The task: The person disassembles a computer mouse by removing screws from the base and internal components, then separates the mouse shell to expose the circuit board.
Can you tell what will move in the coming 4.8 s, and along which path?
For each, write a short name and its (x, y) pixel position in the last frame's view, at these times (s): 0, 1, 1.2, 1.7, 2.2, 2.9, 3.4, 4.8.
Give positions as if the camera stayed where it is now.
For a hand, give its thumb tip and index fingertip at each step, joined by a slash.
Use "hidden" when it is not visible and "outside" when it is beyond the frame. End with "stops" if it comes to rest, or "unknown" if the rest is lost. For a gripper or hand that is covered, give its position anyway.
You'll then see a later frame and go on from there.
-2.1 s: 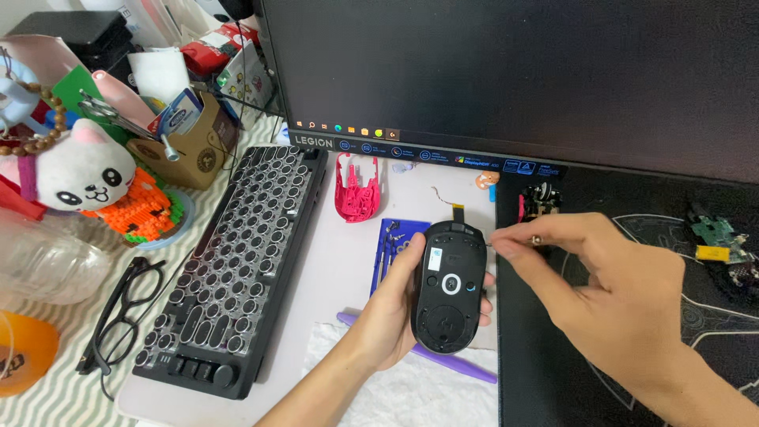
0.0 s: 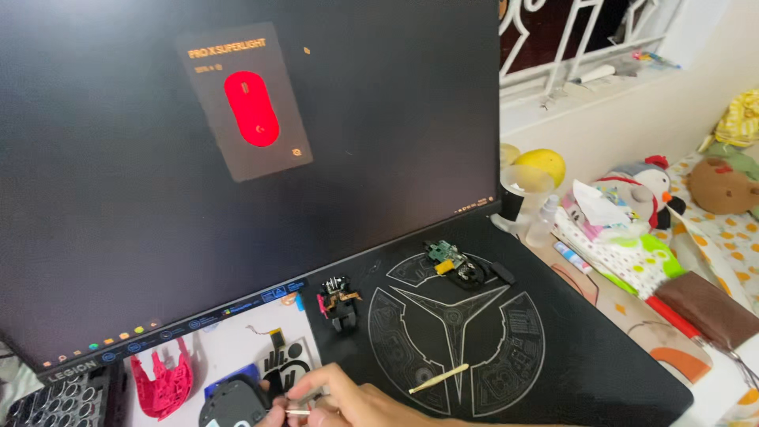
black wireless mouse: (234, 408) (222, 383) (222, 383) (197, 419) (205, 392) (195, 405) (184, 420) (213, 394)
left hand: (284, 409)/(275, 389) (249, 355)/(261, 358) (249, 351)/(263, 359) (229, 396)/(216, 384) (236, 370)/(226, 361) unknown
right hand: (316, 400)/(298, 388) (441, 279)/(436, 260) (442, 276)/(438, 257) (444, 257)/(445, 245) (435, 184)/(437, 177) unknown

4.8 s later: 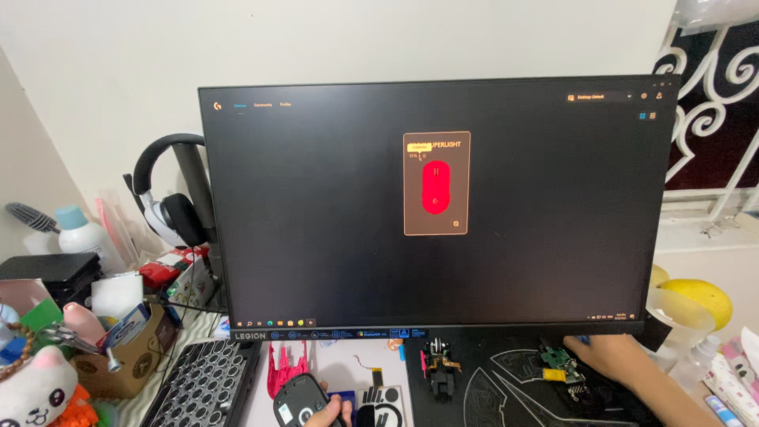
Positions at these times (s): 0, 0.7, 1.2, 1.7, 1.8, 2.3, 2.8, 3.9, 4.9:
black wireless mouse: (302, 403) outside outside outside outside outside outside outside outside
small metal screwdriver: hidden outside outside (429, 402) (419, 401) (409, 406) (409, 410) outside outside
light blue mouse: (584, 339) (552, 339) stops
left hand: (334, 394)/(341, 384) (307, 394)/(350, 387) (303, 392)/(351, 391) (323, 397)/(373, 415) (329, 402)/(373, 415) (331, 409)/(375, 414) (333, 403)/(378, 419) (328, 417)/outside (340, 421)/outside
right hand: (564, 336)/(569, 297) outside outside outside/(391, 416) (397, 411)/(393, 404) (387, 412)/(385, 402) (390, 410)/(383, 405) outside outside

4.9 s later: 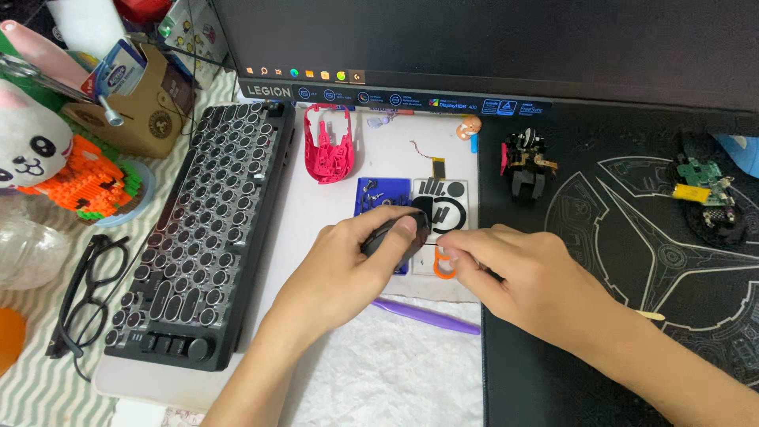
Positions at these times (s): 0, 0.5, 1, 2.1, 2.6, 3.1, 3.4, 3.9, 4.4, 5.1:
black wireless mouse: (397, 237) (395, 236) (414, 279) (422, 287) (424, 295) (420, 282) (411, 283) (415, 271) (412, 280) (406, 277)
small metal screwdriver: (444, 244) (439, 250) (493, 237) (464, 243) (463, 242) (462, 241) hidden hidden hidden hidden
left hand: (410, 223)/(426, 231) (415, 228)/(424, 218) (422, 221)/(446, 234) (410, 242)/(451, 255) (409, 254)/(453, 254) (403, 239)/(450, 239) (397, 238)/(437, 240) (392, 232)/(436, 215) (394, 238)/(435, 226) (391, 236)/(434, 247)
right hand: (457, 261)/(443, 241) (454, 264)/(440, 252) (487, 244)/(484, 231) (471, 266)/(477, 269) (487, 256)/(498, 288) (462, 264)/(501, 278) (475, 249)/(477, 269) (448, 219)/(476, 234) (467, 232)/(474, 254) (467, 234)/(470, 266)

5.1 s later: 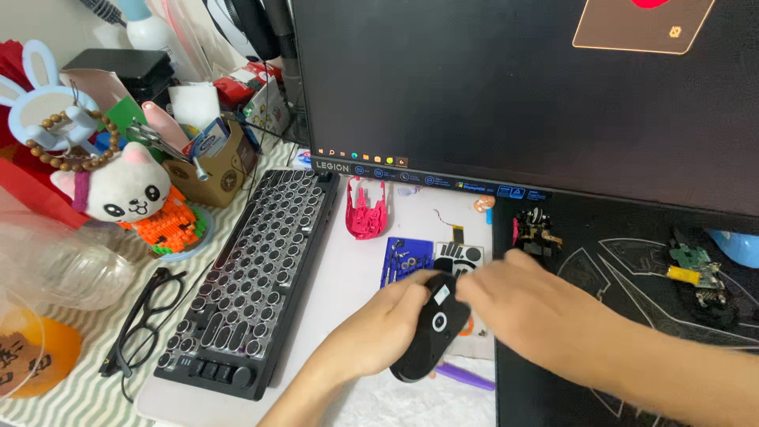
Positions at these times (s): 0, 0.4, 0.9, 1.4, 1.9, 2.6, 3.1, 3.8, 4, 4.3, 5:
black wireless mouse: (432, 326) (429, 330) (434, 330) (432, 330) (431, 329) (427, 304) (423, 297) (425, 296) (425, 298) (425, 295) (422, 305)
small metal screwdriver: hidden hidden hidden hidden (483, 289) (485, 305) (490, 307) (487, 295) (486, 296) (483, 299) (478, 310)
left hand: (421, 289)/(456, 302) (418, 286)/(450, 280) (426, 292)/(454, 293) (424, 289)/(455, 295) (426, 292)/(454, 293) (432, 305)/(451, 275) (427, 296)/(447, 273) (421, 286)/(451, 280) (419, 287)/(447, 280) (420, 290)/(449, 280) (429, 311)/(443, 284)
right hand: (484, 293)/(487, 321) (486, 284)/(484, 312) (469, 311)/(489, 324) (466, 302)/(455, 295) (466, 295)/(461, 267) (465, 311)/(465, 305) (474, 311)/(469, 308) (474, 299)/(468, 294) (473, 298)/(468, 297) (469, 302)/(467, 302) (461, 316)/(461, 318)

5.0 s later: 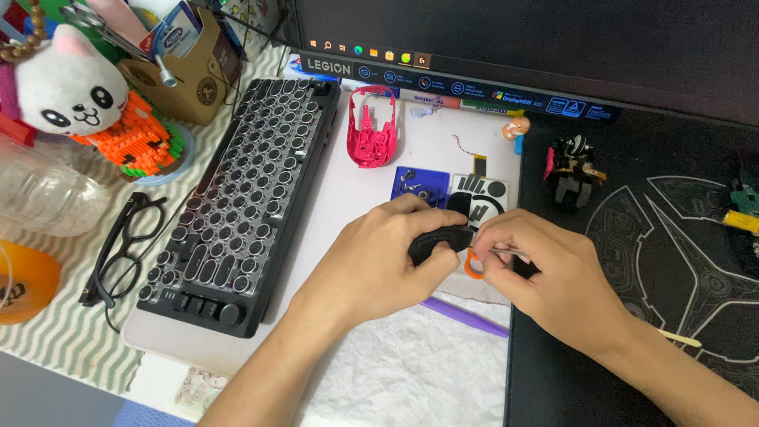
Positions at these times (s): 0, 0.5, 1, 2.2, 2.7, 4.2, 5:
black wireless mouse: (436, 243) (439, 204) (433, 192) (441, 195) (429, 183) (469, 192) (474, 194)
small metal screwdriver: (503, 251) (584, 203) (526, 207) (462, 208) (443, 203) (513, 243) (498, 230)
left hand: (445, 251)/(463, 220) (405, 158)/(478, 173) (381, 159)/(456, 151) (389, 169)/(447, 165) (390, 162)/(423, 145) (446, 191)/(466, 141) (450, 190)/(469, 144)
right hand: (481, 256)/(481, 259) (536, 223)/(552, 227) (500, 208)/(490, 211) (437, 218)/(457, 224) (452, 219)/(428, 202) (503, 249)/(493, 239) (494, 231)/(483, 222)

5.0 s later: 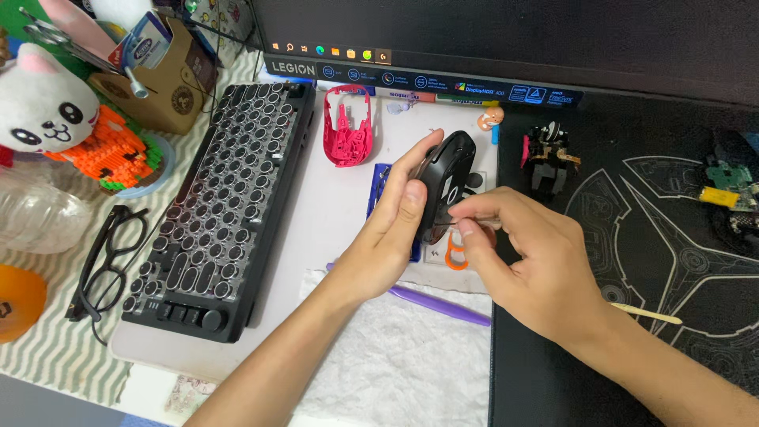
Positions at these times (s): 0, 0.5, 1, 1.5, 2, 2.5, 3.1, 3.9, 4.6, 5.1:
black wireless mouse: (444, 187) (450, 183) (437, 175) (386, 158) (378, 154) (362, 152) (354, 148) (357, 150) (359, 152) (365, 155)
small metal screwdriver: (470, 222) (466, 225) (466, 236) (465, 222) (465, 209) (464, 196) (468, 202) (453, 225) (461, 210) (457, 207)
left hand: (417, 185)/(437, 138) (430, 195)/(446, 143) (428, 196)/(442, 142) (352, 159)/(364, 114) (343, 158)/(356, 111) (397, 185)/(342, 101) (384, 174)/(337, 111) (384, 180)/(344, 113) (386, 181)/(347, 115) (375, 179)/(353, 119)
right hand: (465, 223)/(455, 215) (466, 232)/(453, 224) (462, 238)/(453, 237) (457, 244)/(423, 226) (462, 237)/(426, 216) (466, 200)/(442, 182) (502, 225)/(447, 235) (456, 249)/(425, 262) (471, 232)/(433, 237) (469, 231)/(456, 236)

